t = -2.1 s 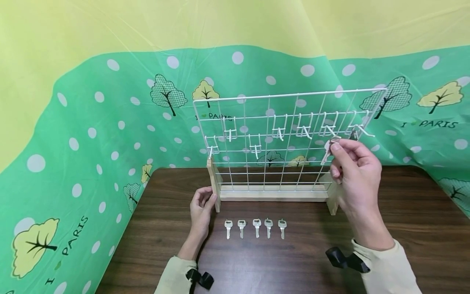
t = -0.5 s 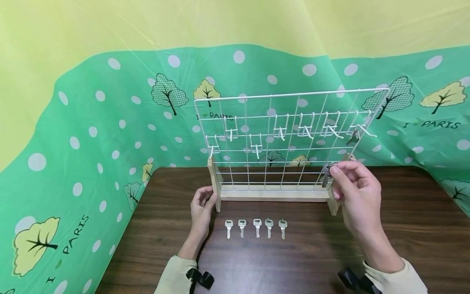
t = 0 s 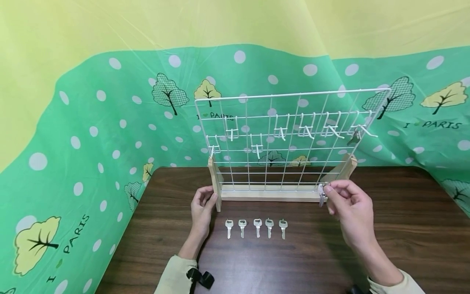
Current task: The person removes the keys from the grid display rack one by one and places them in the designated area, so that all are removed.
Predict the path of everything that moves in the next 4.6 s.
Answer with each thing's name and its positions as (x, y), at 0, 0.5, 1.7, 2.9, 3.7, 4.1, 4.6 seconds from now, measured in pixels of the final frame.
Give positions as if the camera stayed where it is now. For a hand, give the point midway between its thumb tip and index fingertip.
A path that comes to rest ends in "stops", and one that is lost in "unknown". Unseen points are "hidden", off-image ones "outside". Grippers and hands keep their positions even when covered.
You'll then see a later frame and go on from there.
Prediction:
silver key: (322, 194) (317, 202) (301, 220) (298, 227) stops
right hand: (334, 188) (330, 196) (311, 214) (306, 220) (307, 223) (310, 223) (311, 218)

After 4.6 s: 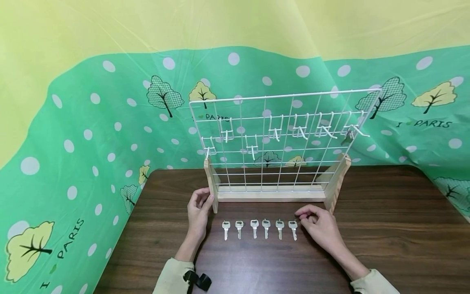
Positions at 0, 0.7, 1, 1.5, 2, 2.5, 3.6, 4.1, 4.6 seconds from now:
silver key: (348, 137) (348, 137) (348, 137) (348, 137) (348, 137) (348, 137) (349, 140) (354, 143) (359, 147)
right hand: (307, 218) (314, 202) (322, 194) (342, 175) (354, 155) (364, 139) (361, 134) (368, 137) (372, 140)

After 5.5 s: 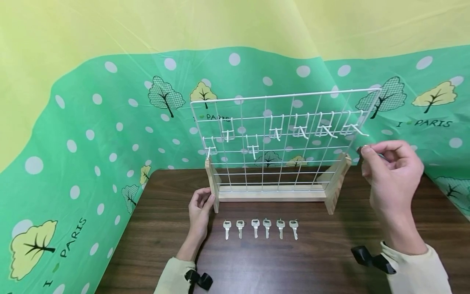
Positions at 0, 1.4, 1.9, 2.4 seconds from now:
silver key: (361, 155) (328, 199) (317, 214) (311, 224)
right hand: (378, 149) (339, 193) (327, 206) (319, 216)

